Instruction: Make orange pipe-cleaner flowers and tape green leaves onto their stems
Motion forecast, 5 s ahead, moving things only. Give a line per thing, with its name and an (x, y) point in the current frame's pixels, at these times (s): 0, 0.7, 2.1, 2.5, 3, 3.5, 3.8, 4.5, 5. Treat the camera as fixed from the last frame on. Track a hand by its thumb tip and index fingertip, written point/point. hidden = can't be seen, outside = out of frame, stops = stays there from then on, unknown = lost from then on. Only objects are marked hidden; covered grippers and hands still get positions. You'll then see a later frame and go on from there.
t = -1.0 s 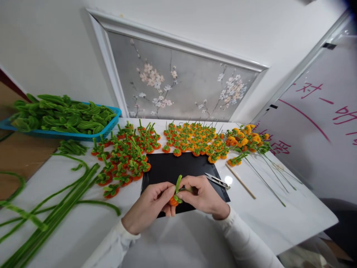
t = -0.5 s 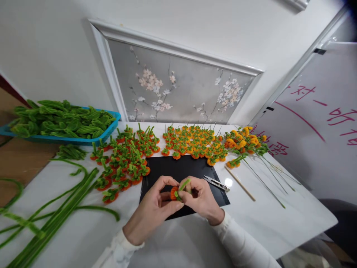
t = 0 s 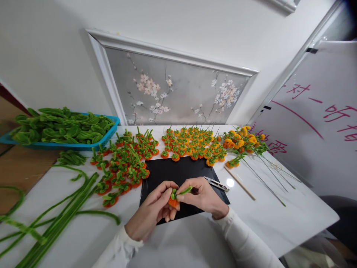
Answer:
orange pipe-cleaner flower with green stem: (175, 199) (178, 177) (179, 186) (180, 177) (181, 176) (178, 180) (178, 182) (180, 185) (181, 179)
left hand: (176, 187)/(177, 189) (183, 175)/(180, 174) (186, 183)/(182, 187) (182, 171)/(183, 172) (184, 173)/(185, 175) (184, 182)/(176, 185) (182, 180)/(175, 186) (182, 186)/(184, 189) (185, 178)/(184, 173)
right hand: (178, 197)/(178, 199) (180, 173)/(182, 175) (181, 182)/(180, 180) (185, 172)/(185, 175) (185, 170)/(186, 173) (183, 175)/(181, 176) (182, 175)/(182, 175) (181, 180)/(179, 183) (182, 174)/(183, 177)

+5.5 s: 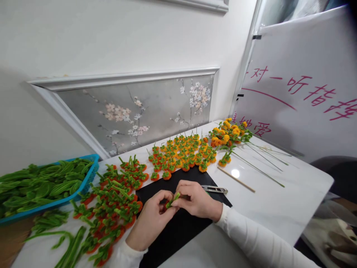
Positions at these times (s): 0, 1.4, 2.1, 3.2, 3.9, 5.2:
orange pipe-cleaner flower with green stem: (170, 203) (171, 200) (171, 202) (169, 213) (171, 220) (170, 214)
left hand: (179, 205)/(177, 205) (178, 203)/(175, 197) (178, 207)/(175, 192) (176, 204)/(173, 211) (178, 209)/(177, 206) (172, 210)/(174, 190)
right hand: (173, 203)/(176, 205) (176, 198)/(177, 201) (175, 201)/(173, 205) (176, 199)/(169, 195) (174, 200)/(173, 202) (175, 206)/(170, 205)

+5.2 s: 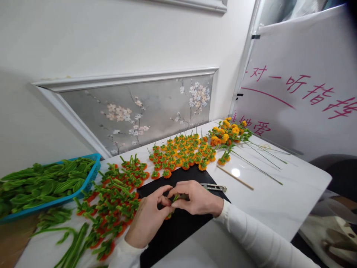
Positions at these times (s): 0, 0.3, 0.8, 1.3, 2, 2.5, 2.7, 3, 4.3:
orange pipe-cleaner flower with green stem: (170, 211) (169, 216) (167, 200) (172, 205) (172, 203) (166, 200) (169, 205) (166, 200) (171, 202)
left hand: (172, 207)/(174, 188) (174, 208)/(173, 189) (175, 201)/(175, 192) (177, 200)/(176, 209) (176, 194)/(177, 198) (174, 197)/(176, 198) (174, 196)/(176, 192) (172, 198)/(176, 198) (174, 202)/(176, 209)
right hand: (175, 203)/(170, 201) (175, 202)/(172, 204) (176, 195)/(177, 196) (177, 193)/(173, 197) (181, 189)/(177, 193) (179, 191)/(177, 195) (179, 193)/(177, 198) (178, 193)/(177, 197) (179, 196)/(176, 201)

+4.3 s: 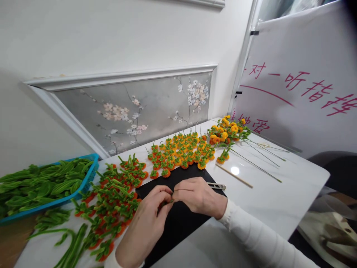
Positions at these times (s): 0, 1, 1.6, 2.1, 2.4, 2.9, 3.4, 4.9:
orange pipe-cleaner flower with green stem: (170, 202) (170, 201) (169, 200) (168, 199) (167, 198) (171, 195) (166, 212) (168, 202)
left hand: (172, 201)/(175, 208) (168, 199)/(173, 206) (168, 199)/(172, 201) (166, 199)/(171, 208) (170, 200)/(174, 198) (169, 195)/(175, 187) (175, 198)/(173, 194) (172, 202)/(171, 210)

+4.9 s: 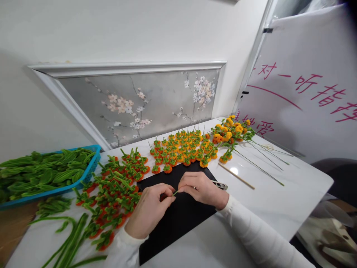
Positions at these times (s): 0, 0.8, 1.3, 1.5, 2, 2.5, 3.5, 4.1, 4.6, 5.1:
orange pipe-cleaner flower with green stem: (170, 197) (172, 216) (169, 213) (169, 213) (168, 212) (165, 213) (162, 224) (159, 213) (162, 208) (166, 212)
small metal thread snips: (219, 185) (219, 185) (219, 185) (219, 185) (219, 185) (209, 181) (180, 218) (204, 171) (208, 176) (213, 182)
left hand: (174, 197)/(172, 205) (178, 205)/(178, 214) (180, 200)/(178, 189) (178, 199)/(176, 188) (177, 196)/(176, 187) (174, 193)/(171, 193) (173, 203)/(168, 203) (168, 197)/(165, 197) (168, 190)/(168, 172) (172, 198)/(176, 174)
right hand: (179, 188)/(179, 193) (179, 193)/(177, 200) (179, 192)/(177, 197) (180, 190)/(176, 196) (179, 187)/(177, 187) (217, 184)/(214, 182) (178, 199)/(172, 219) (206, 177)/(202, 172) (188, 183)/(187, 181) (174, 189)/(176, 195)

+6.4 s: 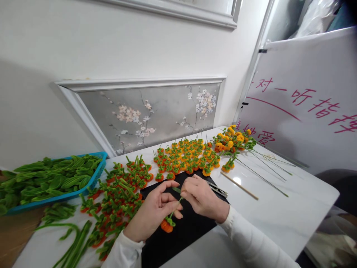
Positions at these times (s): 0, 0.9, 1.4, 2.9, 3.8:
orange pipe-cleaner flower with green stem: (168, 223) (167, 223) (165, 223) (170, 217) (178, 179)
left hand: (182, 202)/(180, 187) (183, 206)/(181, 192) (179, 203)/(180, 189) (181, 202)/(180, 187) (173, 201)/(173, 195)
right hand: (183, 190)/(186, 198) (183, 198)/(185, 203) (182, 198)/(182, 205) (182, 198)/(179, 194) (181, 169)/(181, 172)

